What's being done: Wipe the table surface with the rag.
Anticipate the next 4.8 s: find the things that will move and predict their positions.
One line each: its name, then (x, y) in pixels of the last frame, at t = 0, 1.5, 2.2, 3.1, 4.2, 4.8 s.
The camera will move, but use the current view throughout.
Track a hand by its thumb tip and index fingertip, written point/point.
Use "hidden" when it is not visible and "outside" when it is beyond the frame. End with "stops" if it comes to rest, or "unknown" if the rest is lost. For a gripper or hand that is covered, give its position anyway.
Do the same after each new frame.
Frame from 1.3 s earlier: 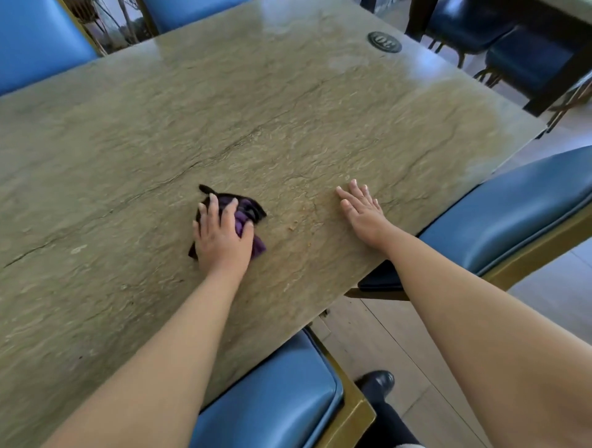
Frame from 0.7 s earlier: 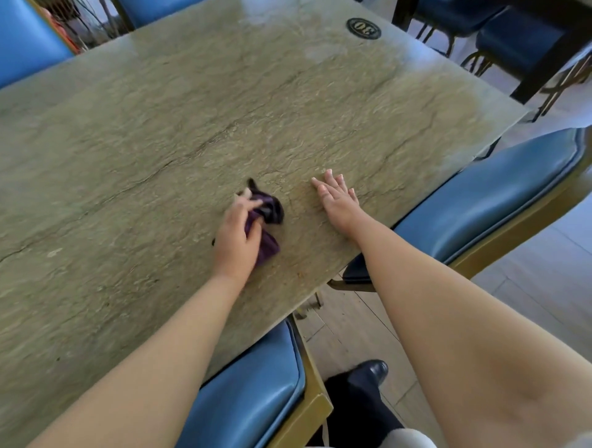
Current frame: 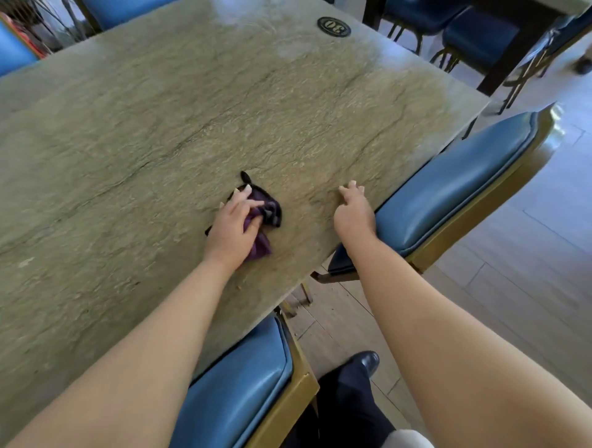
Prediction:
purple rag with black trim: (252, 220) (298, 228) (256, 292) (187, 323) (308, 209) (303, 238)
left hand: (258, 217)/(262, 205) (210, 255)/(195, 233) (197, 249)/(190, 231) (131, 276)/(139, 256) (249, 249)/(240, 228) (256, 255)/(239, 229)
right hand: (353, 212)/(344, 184) (271, 240)/(307, 205) (269, 293)/(237, 294) (200, 340)/(150, 334) (312, 225)/(288, 204) (322, 239)/(288, 228)

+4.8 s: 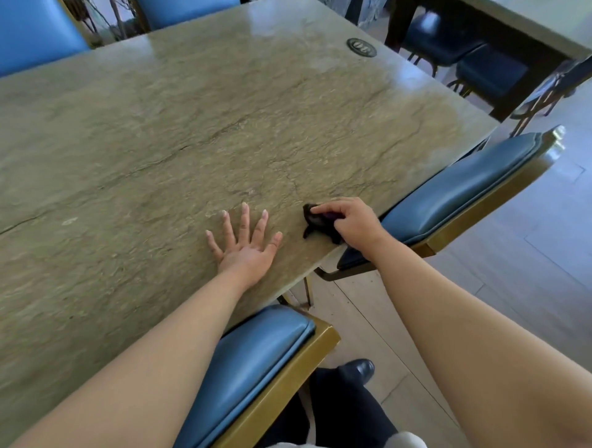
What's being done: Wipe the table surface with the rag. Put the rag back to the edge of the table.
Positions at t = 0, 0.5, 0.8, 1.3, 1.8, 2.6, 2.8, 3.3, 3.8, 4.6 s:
purple rag with black trim: (325, 223) (327, 285) (342, 253) (416, 246) (420, 262) (566, 270) outside outside (558, 61) (460, 116)
left hand: (281, 233)/(265, 210) (276, 230)/(266, 211) (284, 223)/(270, 208) (408, 214)/(394, 193) (399, 226)/(384, 237) (591, 258)/(532, 240) outside outside (559, 62)/(550, 27) (448, 127)/(428, 106)
right hand: (341, 225)/(312, 213) (338, 284)/(316, 294) (352, 243)/(335, 222) (422, 198)/(404, 214) (440, 238)/(413, 215) outside/(587, 210) outside outside (572, 53)/(556, 28) (475, 108)/(456, 93)

